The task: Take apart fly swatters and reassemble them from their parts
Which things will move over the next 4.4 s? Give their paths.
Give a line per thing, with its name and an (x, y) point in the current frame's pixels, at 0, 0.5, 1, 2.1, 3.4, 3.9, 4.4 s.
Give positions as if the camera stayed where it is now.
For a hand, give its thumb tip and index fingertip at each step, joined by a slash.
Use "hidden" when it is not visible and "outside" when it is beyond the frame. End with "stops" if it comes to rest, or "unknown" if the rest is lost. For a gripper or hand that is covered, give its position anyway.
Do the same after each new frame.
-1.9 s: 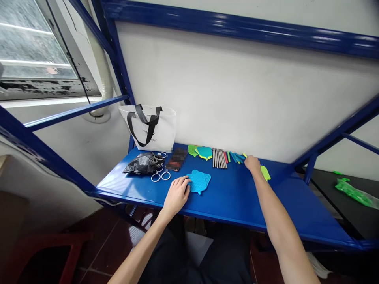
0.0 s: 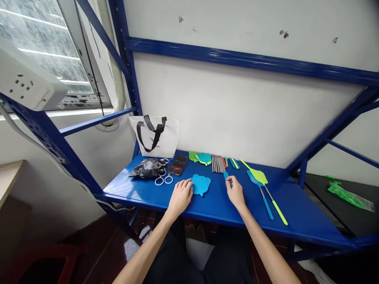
blue plastic handle grip: (227, 175) (237, 186) (233, 189) (234, 187) (219, 189) stops
blue plastic handle grip: (225, 176) (233, 184) (228, 187) (230, 186) (214, 185) stops
silver metal rod: hidden hidden (213, 164) (214, 181) (208, 193) stops
silver metal rod: hidden hidden (215, 164) (217, 181) (211, 189) stops
left hand: (191, 188)/(195, 185) (195, 191)/(196, 185) (214, 169)/(210, 168) (219, 195)/(217, 196) (195, 191)/(197, 187) stops
right hand: (227, 180)/(226, 180) (234, 191)/(233, 190) (232, 191)/(230, 191) (232, 190)/(231, 189) (233, 198)/(229, 196) stops

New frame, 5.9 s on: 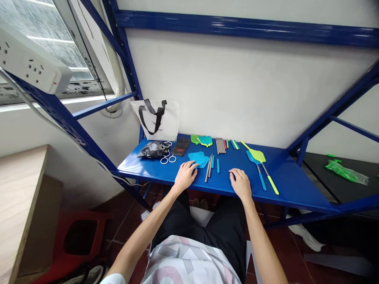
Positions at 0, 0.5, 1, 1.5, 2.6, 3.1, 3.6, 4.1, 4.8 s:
silver metal rod: (208, 169) (208, 169) (208, 169) (208, 169) (208, 169) (208, 169) (206, 169) (203, 165) (196, 162)
left hand: (196, 169)/(200, 165) (194, 165)/(196, 159) (185, 149)/(176, 140) (186, 145)/(179, 137) (191, 166)/(188, 173) (204, 173)/(198, 176) (203, 176)/(200, 177) (202, 171)/(200, 175) (206, 168)/(204, 169)
right hand: (232, 173)/(228, 172) (232, 173)/(228, 172) (232, 173)/(227, 172) (232, 173)/(227, 172) (223, 174)/(217, 168) (222, 174)/(217, 169) (221, 173)/(216, 169) (221, 174)/(217, 170) (225, 168)/(224, 165)

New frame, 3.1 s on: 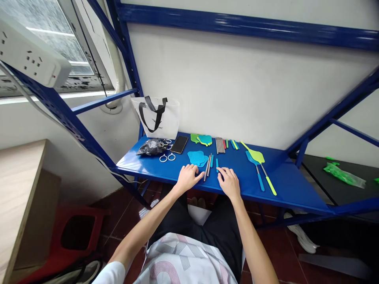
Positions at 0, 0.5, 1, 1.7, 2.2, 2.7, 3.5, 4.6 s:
blue plastic handle grip: (217, 165) (218, 165) (217, 165) (221, 163) (211, 178) (213, 180) (205, 177) (201, 170)
silver metal rod: (207, 168) (205, 168) (202, 164) (195, 161) (176, 157) (179, 159) (197, 156) (205, 156)
silver metal rod: (210, 165) (210, 165) (210, 165) (210, 165) (210, 165) (210, 165) (210, 165) (200, 164)
left hand: (203, 172)/(197, 174) (202, 175)/(198, 175) (201, 170)/(199, 174) (205, 167)/(203, 168) (186, 160)/(186, 165) (198, 166)/(196, 170) (202, 163)/(204, 169) (199, 173)/(195, 176)
right hand: (220, 173)/(216, 168) (220, 173)/(215, 168) (220, 173)/(216, 170) (224, 168)/(223, 165) (217, 183)/(213, 178) (220, 187)/(217, 181) (205, 182)/(205, 183) (210, 166)/(212, 171)

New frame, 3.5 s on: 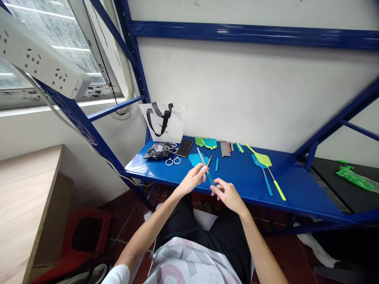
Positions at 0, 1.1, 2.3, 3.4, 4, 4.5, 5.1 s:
blue plastic handle grip: (211, 181) (205, 173) stops
blue plastic handle grip: (217, 165) (217, 164) (214, 182) (220, 174) (209, 174) stops
silver metal rod: (210, 162) (205, 168) (190, 158) (217, 160) (212, 160) stops
left hand: (208, 166)/(209, 172) (204, 176)/(200, 179) (205, 167)/(202, 169) (205, 168)/(204, 171) (205, 171)/(202, 177) (205, 172)/(202, 178) (198, 167)/(198, 164)
right hand: (210, 186)/(211, 187) (215, 169)/(217, 174) (217, 186)/(217, 186) (220, 176)/(222, 184) (220, 173)/(223, 182) (223, 177)/(224, 185) (218, 171)/(219, 176)

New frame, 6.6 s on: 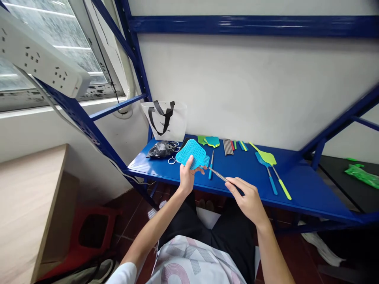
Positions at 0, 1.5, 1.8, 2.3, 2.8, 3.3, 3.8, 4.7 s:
blue fly swatter head: (191, 153) (219, 153) (221, 155) (220, 152) stops
blue fly swatter head: (204, 161) (204, 161) (202, 160) (198, 164) (200, 157) (196, 152) (197, 153) (202, 156)
blue plastic handle grip: (210, 172) (210, 172) (210, 172) (210, 172) (216, 174) (239, 205) (239, 196) (234, 192)
blue plastic handle grip: (238, 190) (239, 180) (233, 178) hidden hidden hidden (226, 176) hidden
silver metal rod: (213, 157) (213, 157) (213, 157) (213, 157) (213, 155) (221, 175) stops
silver metal rod: (219, 175) (230, 169) (227, 167) (226, 166) stops
left hand: (195, 155)/(198, 160) (207, 160)/(212, 162) (202, 166)/(201, 160) (202, 172)/(194, 160) (198, 159)/(193, 162) (202, 156)/(203, 160) (202, 158)/(208, 168) (210, 163)/(214, 170)
right hand: (227, 184)/(223, 180) (233, 174)/(232, 181) (229, 171)/(231, 178) (215, 163)/(217, 164) (214, 156)/(216, 159) (225, 182)/(223, 183) (226, 187)/(224, 187) (223, 181)/(220, 181)

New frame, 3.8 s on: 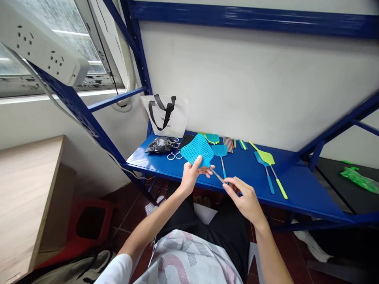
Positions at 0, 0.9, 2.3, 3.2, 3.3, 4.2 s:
blue fly swatter head: (197, 150) (203, 154) (207, 148) stops
blue plastic handle grip: (238, 194) (232, 190) (210, 177) stops
blue plastic handle grip: (225, 174) hidden (227, 182) stops
silver metal rod: (219, 177) (220, 175) (209, 161) stops
left hand: (202, 155)/(208, 166) (210, 160)/(214, 168) (200, 165)/(202, 162) stops
right hand: (225, 185)/(223, 185) (222, 179)/(219, 179) (222, 163)/(222, 166) (234, 174)/(232, 170) stops

